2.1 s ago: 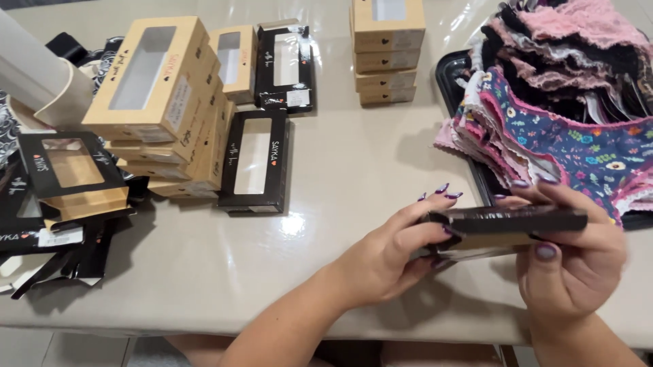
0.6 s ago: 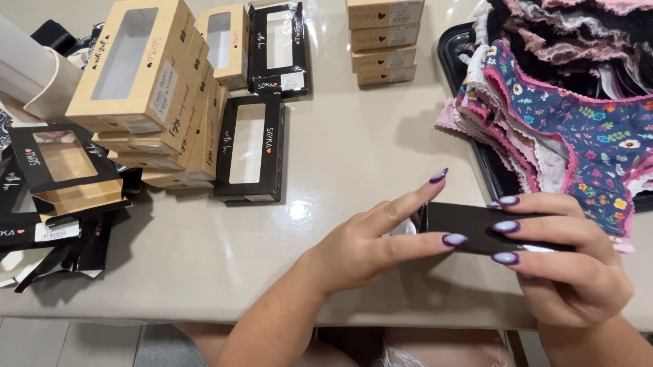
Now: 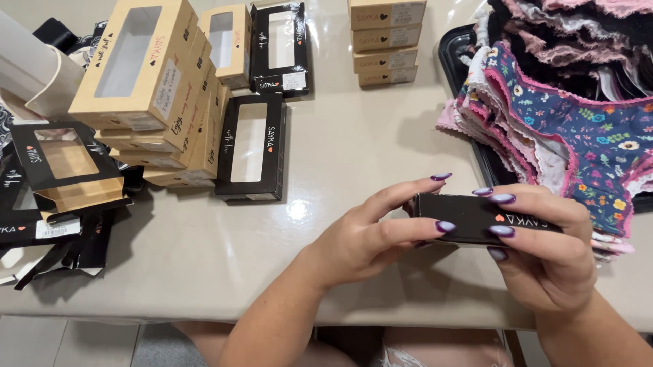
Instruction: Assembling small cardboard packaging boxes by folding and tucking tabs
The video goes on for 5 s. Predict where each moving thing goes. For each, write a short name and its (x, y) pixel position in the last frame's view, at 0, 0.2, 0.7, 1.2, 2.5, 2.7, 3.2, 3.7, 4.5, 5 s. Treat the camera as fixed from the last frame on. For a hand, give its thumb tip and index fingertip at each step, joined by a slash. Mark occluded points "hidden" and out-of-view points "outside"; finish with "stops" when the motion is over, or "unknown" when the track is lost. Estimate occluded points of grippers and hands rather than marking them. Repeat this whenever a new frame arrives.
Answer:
black window box with white interior: (485, 219) (485, 220) (480, 209) (485, 215) (486, 217) (484, 215) (484, 212) (438, 198) (286, 129) (242, 139)
left hand: (413, 233)/(435, 230) (412, 232)/(434, 232) (410, 226)/(431, 216) (423, 236)/(442, 230) (419, 235)/(441, 231) (422, 232)/(441, 229) (423, 232)/(441, 228) (384, 199)/(371, 163) (449, 244)/(480, 272) (428, 264)/(440, 279)
right hand: (501, 248)/(509, 235) (498, 249)/(522, 231) (522, 237)/(555, 223) (548, 241)/(546, 223) (513, 245)/(536, 234) (508, 243)/(530, 239) (503, 241)/(522, 238) (489, 227)/(510, 167) (312, 143)/(309, 130) (272, 136)/(282, 124)

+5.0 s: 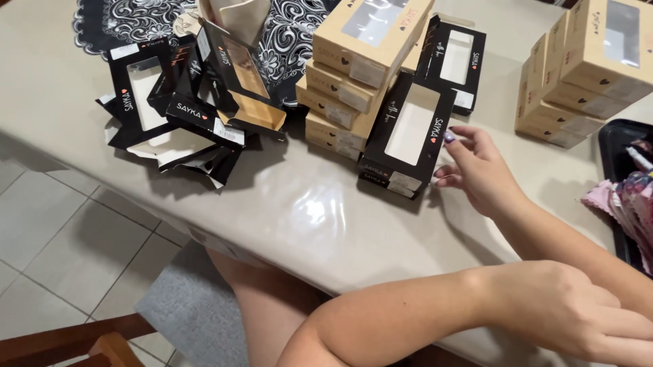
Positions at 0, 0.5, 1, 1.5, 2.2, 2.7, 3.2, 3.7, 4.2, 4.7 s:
black window box with white interior: (453, 61) (452, 57) (504, 20) (616, 129) outside outside outside outside (641, 283) (629, 279)
left hand: (621, 324)/(632, 345) (599, 309)/outside (625, 282)/(642, 284) (576, 194)/(562, 149) (650, 306)/outside (652, 300)/outside (648, 312)/outside (649, 333)/outside (636, 267)/outside (623, 264)/outside
right hand: (450, 138)/(452, 130) (459, 114)/(455, 82) (538, 63)/(535, 56) outside outside outside outside outside outside outside

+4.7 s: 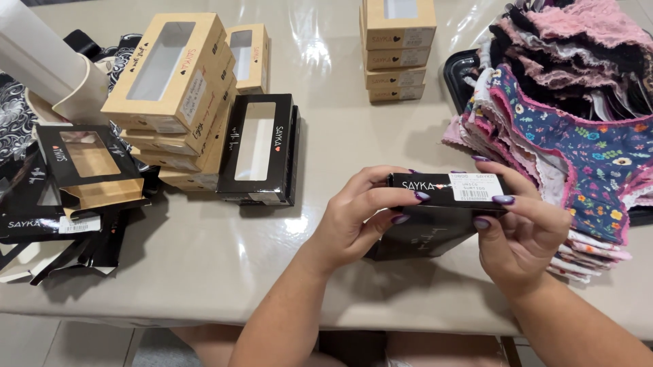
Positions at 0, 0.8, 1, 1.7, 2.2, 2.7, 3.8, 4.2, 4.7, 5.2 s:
black window box with white interior: (441, 209) (439, 213) (441, 215) (437, 190) (462, 210) (473, 214) (466, 226) stops
left hand: (393, 209)/(413, 197) (395, 217)/(416, 196) (395, 220)/(413, 198) (421, 284)/(433, 233) (408, 216)/(383, 158) (420, 235)/(407, 179) (415, 228)/(413, 209) (413, 230)/(428, 227) (415, 225)/(431, 215) (414, 228)/(435, 222)
right hand: (486, 220)/(515, 205) (489, 222)/(491, 215) (489, 229)/(505, 197) (475, 194)/(475, 139) (510, 210)/(546, 178) (520, 222)/(532, 171) (517, 234)/(513, 229) (516, 232)/(505, 221) (495, 239)/(499, 224) (492, 238)/(500, 223)

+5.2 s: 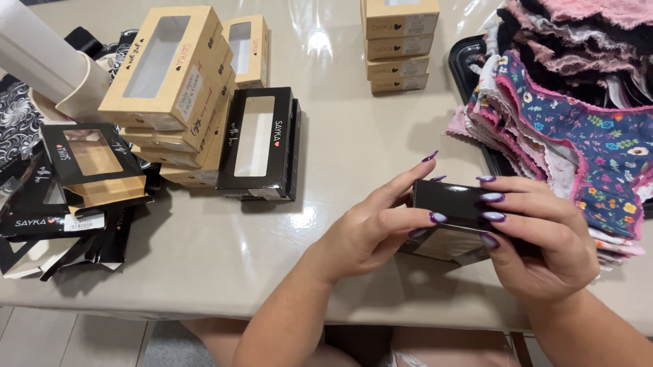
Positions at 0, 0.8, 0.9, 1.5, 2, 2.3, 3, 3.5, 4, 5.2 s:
black window box with white interior: (462, 220) (464, 220) (465, 220) (465, 223) (466, 224) (459, 211) (410, 167) (411, 160) (369, 133) (256, 121)
left hand: (411, 224)/(432, 219) (419, 230)/(430, 221) (420, 231)/(430, 223) (419, 229)/(425, 216) (417, 230)/(437, 225) (405, 218)/(415, 200) (366, 165)/(347, 127) (374, 163)/(361, 125) (418, 232)/(416, 203) (180, 200)/(148, 183)
right hand: (492, 235)/(500, 219) (486, 242)/(520, 234) (485, 244)/(517, 237) (484, 244)/(519, 237) (486, 245)/(518, 231) (491, 242)/(536, 187) (449, 193)/(454, 142) (449, 192)/(453, 138) (400, 158)/(398, 121) (382, 195)/(384, 180)

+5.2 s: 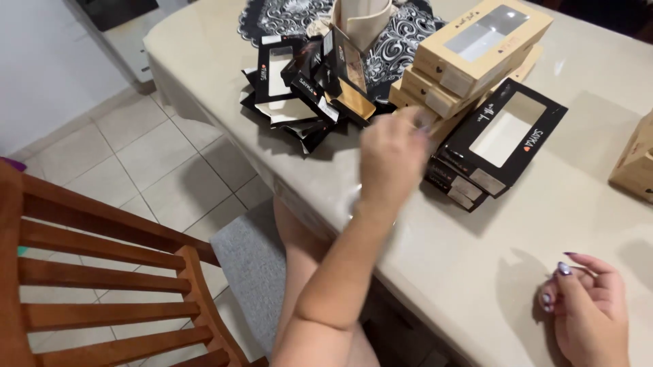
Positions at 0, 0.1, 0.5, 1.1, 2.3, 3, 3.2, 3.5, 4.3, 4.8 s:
black window box with brown interior: (350, 73) (350, 73) (351, 72) (437, 85) outside outside outside outside outside outside
left hand: (419, 144)/(411, 116) (386, 144)/(372, 115) (390, 127)/(359, 107) (403, 245)/(385, 168) outside outside outside outside outside outside
right hand: (564, 270)/(577, 260) (559, 270)/(568, 259) (557, 275)/(562, 261) (561, 286)/(558, 266) outside outside outside outside outside outside

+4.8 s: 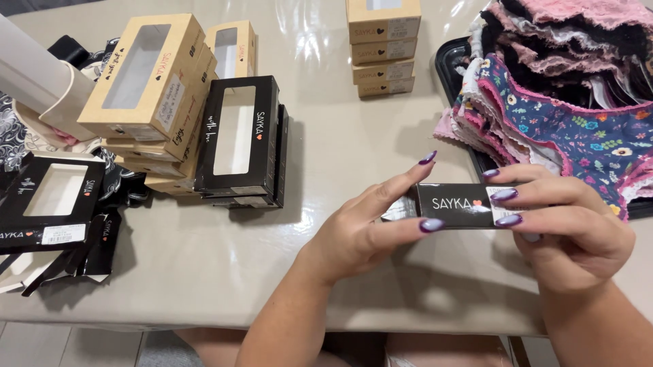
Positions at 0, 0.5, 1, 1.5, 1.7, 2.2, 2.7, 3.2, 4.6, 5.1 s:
black window box with brown interior: (469, 206) (474, 197) (468, 187) (457, 186) (458, 184) (451, 201) (447, 207) (447, 200) (430, 191) (432, 196)
left hand: (409, 224)/(433, 224) (423, 230)/(443, 222) (408, 214)/(432, 211) (387, 208)/(425, 203) (395, 211)/(433, 207) (423, 223)/(445, 219) (428, 228)/(453, 229) (436, 241)/(449, 225) (428, 237)/(428, 210) (420, 236)/(423, 213)
right hand: (527, 232)/(518, 223) (528, 214)/(522, 206) (506, 195)/(488, 196) (508, 208)/(538, 199) (516, 205)/(548, 206) (503, 229)/(503, 174) (508, 233)/(527, 237) (498, 231)/(521, 233) (473, 224)/(484, 222) (481, 229)/(498, 223)

